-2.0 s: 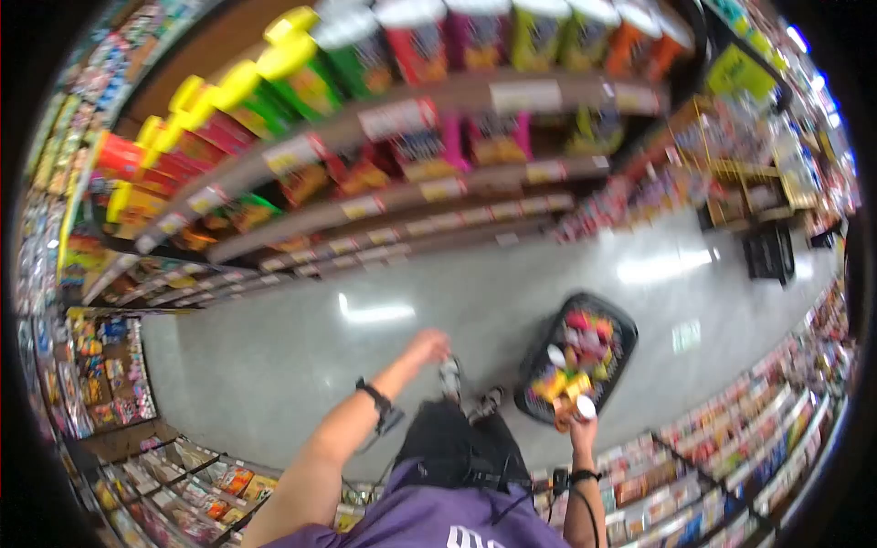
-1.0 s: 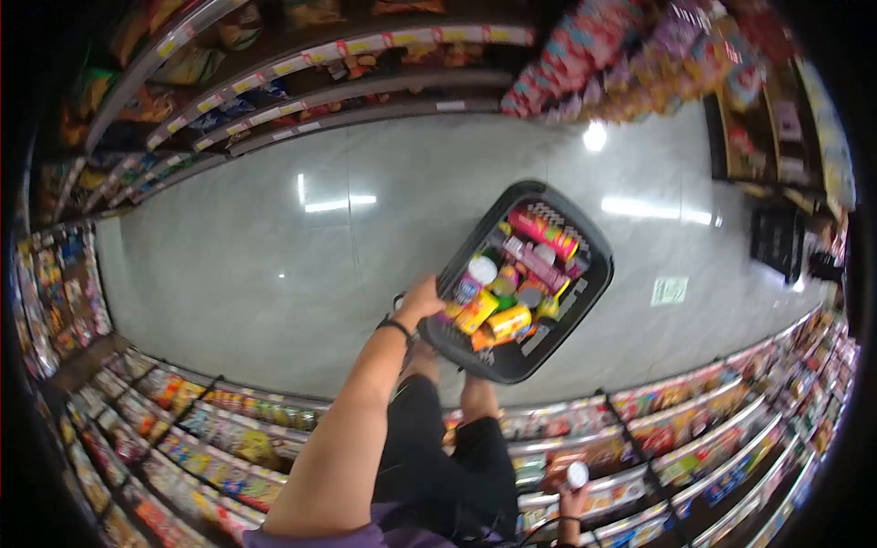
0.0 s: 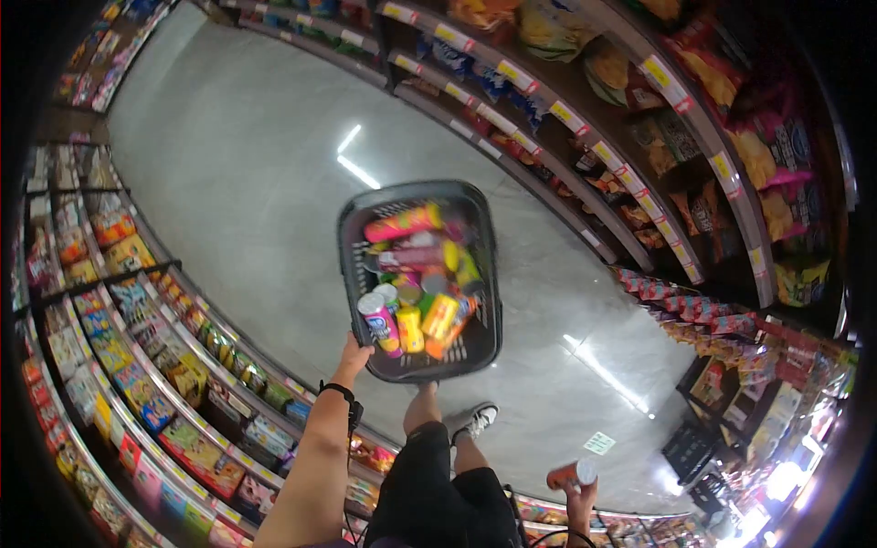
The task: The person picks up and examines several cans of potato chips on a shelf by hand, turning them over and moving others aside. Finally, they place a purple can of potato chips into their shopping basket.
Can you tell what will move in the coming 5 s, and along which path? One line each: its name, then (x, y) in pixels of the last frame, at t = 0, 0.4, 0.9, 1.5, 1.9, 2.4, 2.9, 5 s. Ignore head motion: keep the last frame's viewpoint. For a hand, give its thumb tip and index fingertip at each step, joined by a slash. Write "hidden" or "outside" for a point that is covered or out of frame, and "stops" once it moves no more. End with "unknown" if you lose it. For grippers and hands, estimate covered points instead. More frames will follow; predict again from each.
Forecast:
black shopping basket: (419, 281) (338, 281) (335, 309) (336, 337) stops
short orange chip can with white lid: (571, 475) (606, 420) (712, 383) hidden hidden (837, 357) hidden (831, 404)
tall purple chip can with white lid: (381, 325) (353, 330) (371, 351) (485, 511) stops
short yellow chip can: (410, 329) (366, 306) (370, 326) (439, 439) stops
left hand: (372, 348)/(357, 331) (369, 351)/(363, 349) (399, 367)/(397, 372) unknown
right hand: (561, 480)/(580, 467) (614, 437)/(608, 421) (712, 402)/(715, 366) unknown

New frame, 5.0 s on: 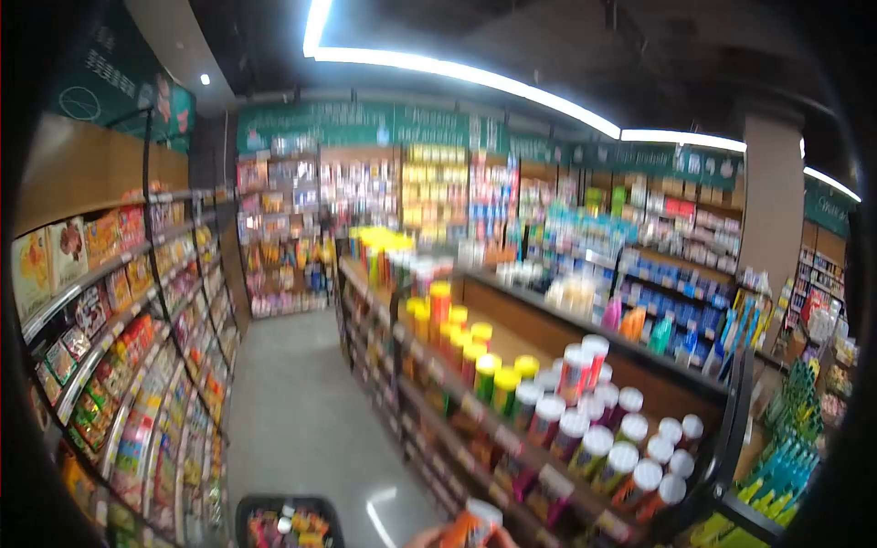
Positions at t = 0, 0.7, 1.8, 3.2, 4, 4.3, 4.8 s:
short orange chip can with white lid: (470, 527) (456, 530) (669, 456) (665, 429) stops
tall purple chip can with white lid: outside outside outside outside outside outside (287, 520)
left hand: outside/(462, 530) outside/(462, 527) (440, 529)/(454, 527) (391, 523)/(404, 524) outside outside (293, 529)/(285, 517)
right hand: outside/(487, 526) outside/(508, 530) (667, 461)/(690, 436) (662, 439)/(688, 418) outside outside (384, 541)/(391, 542)

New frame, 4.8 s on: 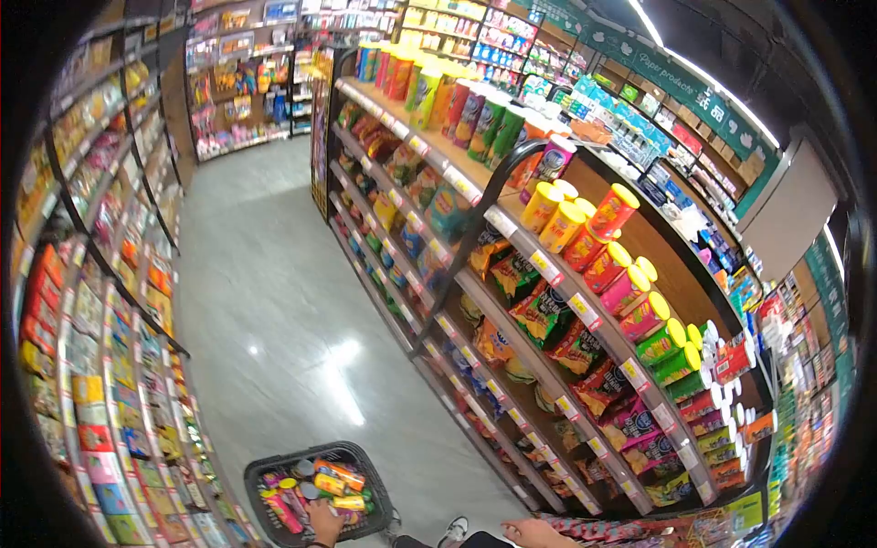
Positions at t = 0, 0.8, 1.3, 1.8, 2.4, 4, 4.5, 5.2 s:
tall purple chip can with white lid: (343, 516) (540, 432) (570, 394) (541, 371) (445, 280) (407, 220) (420, 192) (441, 149)
left hand: (346, 518)/(327, 503) (550, 424)/(536, 377) (576, 394)/(552, 372) (520, 364)/(531, 362) (402, 267)/(469, 253) (368, 215)/(424, 221) unknown
right hand: (507, 533)/(508, 527) (559, 485)/(526, 446) (589, 432)/(551, 413) (586, 396)/(567, 386) (516, 327)/(500, 320) (626, 233)/(598, 239) unknown

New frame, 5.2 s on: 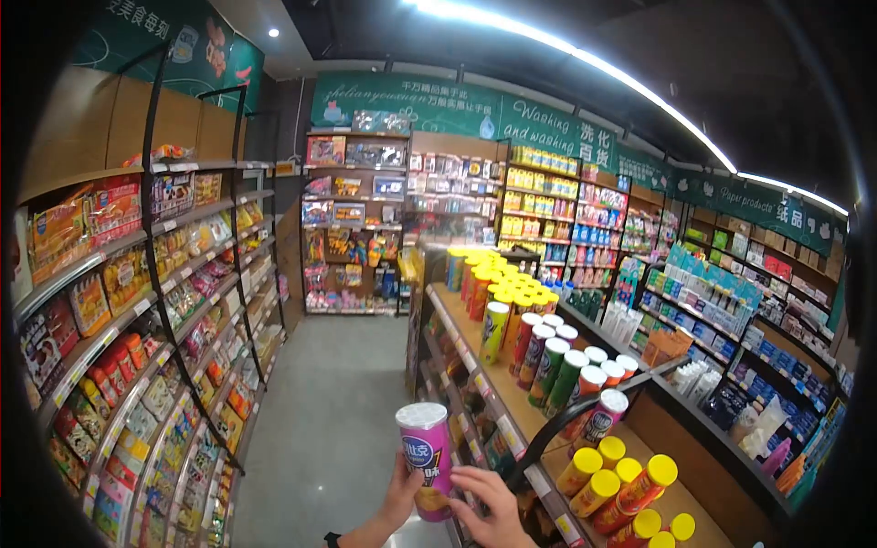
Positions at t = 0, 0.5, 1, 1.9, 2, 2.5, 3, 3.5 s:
tall purple chip can with white lid: (428, 460) (478, 495) (501, 502) (566, 431) stops
left hand: (418, 472)/(415, 448) (480, 524)/(457, 475) (475, 546)/(467, 497) (433, 531)/(435, 505) (426, 526)/(427, 506) (424, 533)/(428, 519) (419, 522)/(423, 513) (414, 513)/(414, 507)
right hand: (451, 503)/(453, 483) (482, 506)/(510, 453) (553, 475)/(540, 448) (555, 430)/(583, 393) (557, 430)/(583, 397) (562, 429)/(584, 400) (562, 426)/(577, 403) outside

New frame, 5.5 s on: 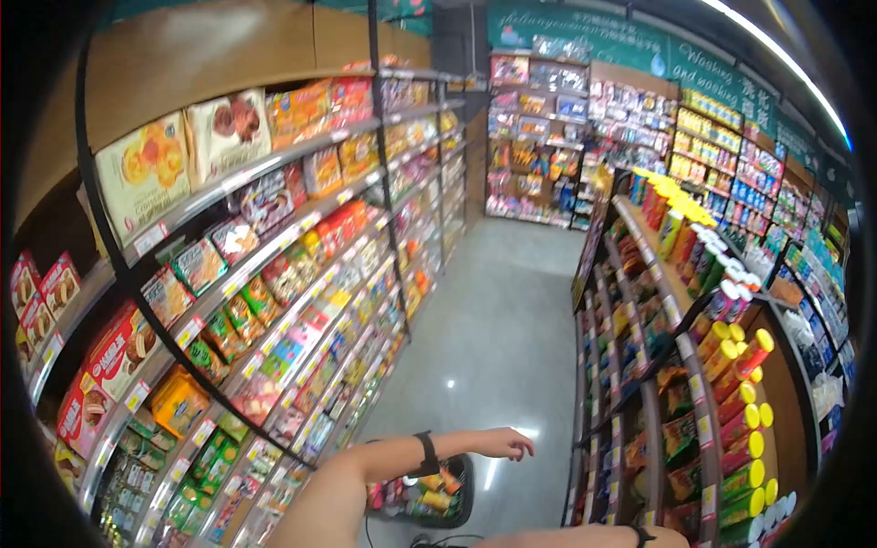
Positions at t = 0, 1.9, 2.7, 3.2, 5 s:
short yellow chip can: hidden (448, 503) (625, 490) (637, 479) (608, 373)
left hand: (504, 457)/(515, 457) (454, 509)/(459, 490) (597, 497)/(599, 467) (699, 532)/(724, 546) (598, 393)/(600, 366)
right hand: outside outside (626, 508)/(647, 469) (644, 490)/(662, 460) (621, 382)/(634, 357)

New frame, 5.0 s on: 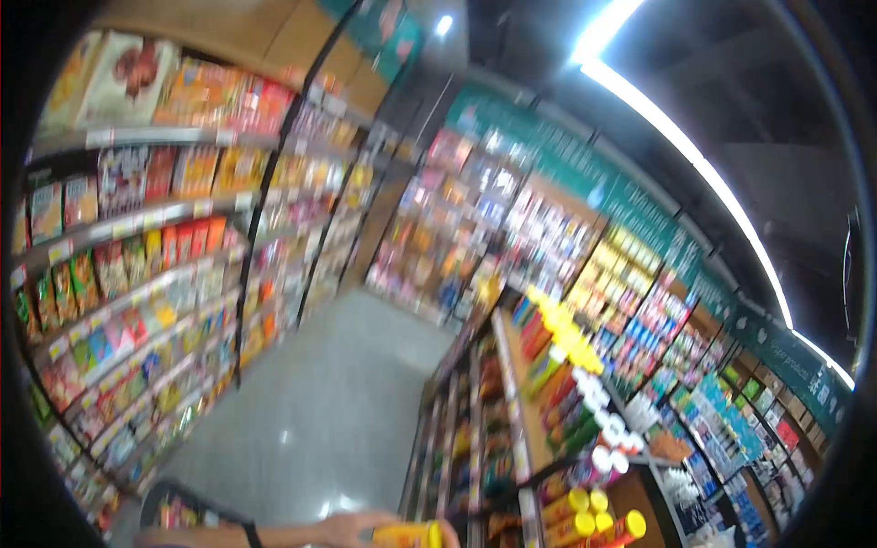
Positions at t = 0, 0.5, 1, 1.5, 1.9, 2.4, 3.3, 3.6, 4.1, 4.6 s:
short yellow chip can: (407, 536) (401, 529) (395, 521) (389, 513) (382, 508) (384, 503) (386, 503) (409, 528) (407, 537) (412, 536)

